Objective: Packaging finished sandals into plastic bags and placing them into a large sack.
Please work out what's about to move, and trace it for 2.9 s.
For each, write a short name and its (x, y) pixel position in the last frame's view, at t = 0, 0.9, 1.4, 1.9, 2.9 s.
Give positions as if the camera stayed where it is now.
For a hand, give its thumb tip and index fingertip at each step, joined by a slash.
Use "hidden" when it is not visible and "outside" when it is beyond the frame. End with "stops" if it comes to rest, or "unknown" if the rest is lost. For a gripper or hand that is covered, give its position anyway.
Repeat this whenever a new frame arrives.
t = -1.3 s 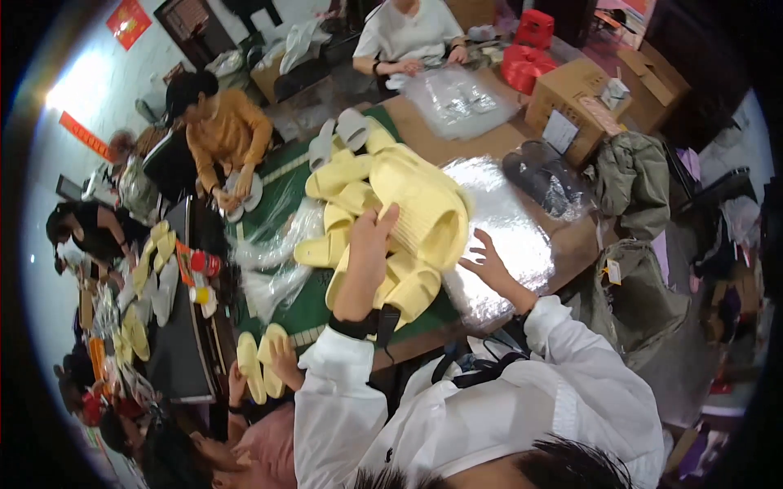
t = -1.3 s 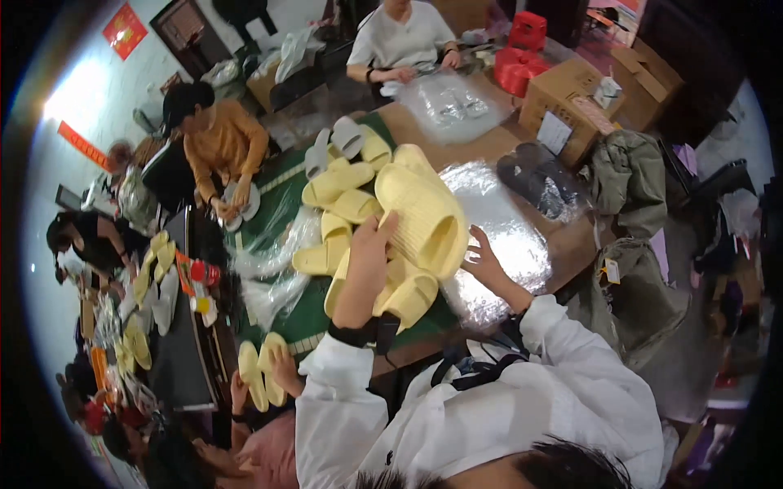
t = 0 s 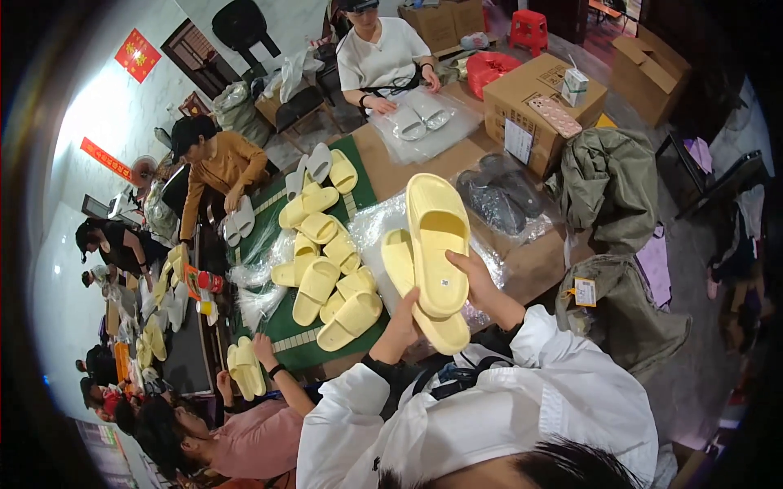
yellow slide sandal: (438, 244) (458, 253) (450, 247) (503, 279) (480, 274)
yellow slide sandal: (414, 291) (424, 270) (419, 265) (487, 308) (461, 313)
left hand: (411, 284)/(428, 277) (438, 332)/(441, 319) (433, 331)/(438, 318) (430, 319)/(429, 304) (408, 273)/(406, 270)
right hand: (450, 251)/(444, 238) (448, 282)/(449, 274) (435, 277)/(435, 254) (506, 309)/(499, 293) (472, 318)/(468, 305)

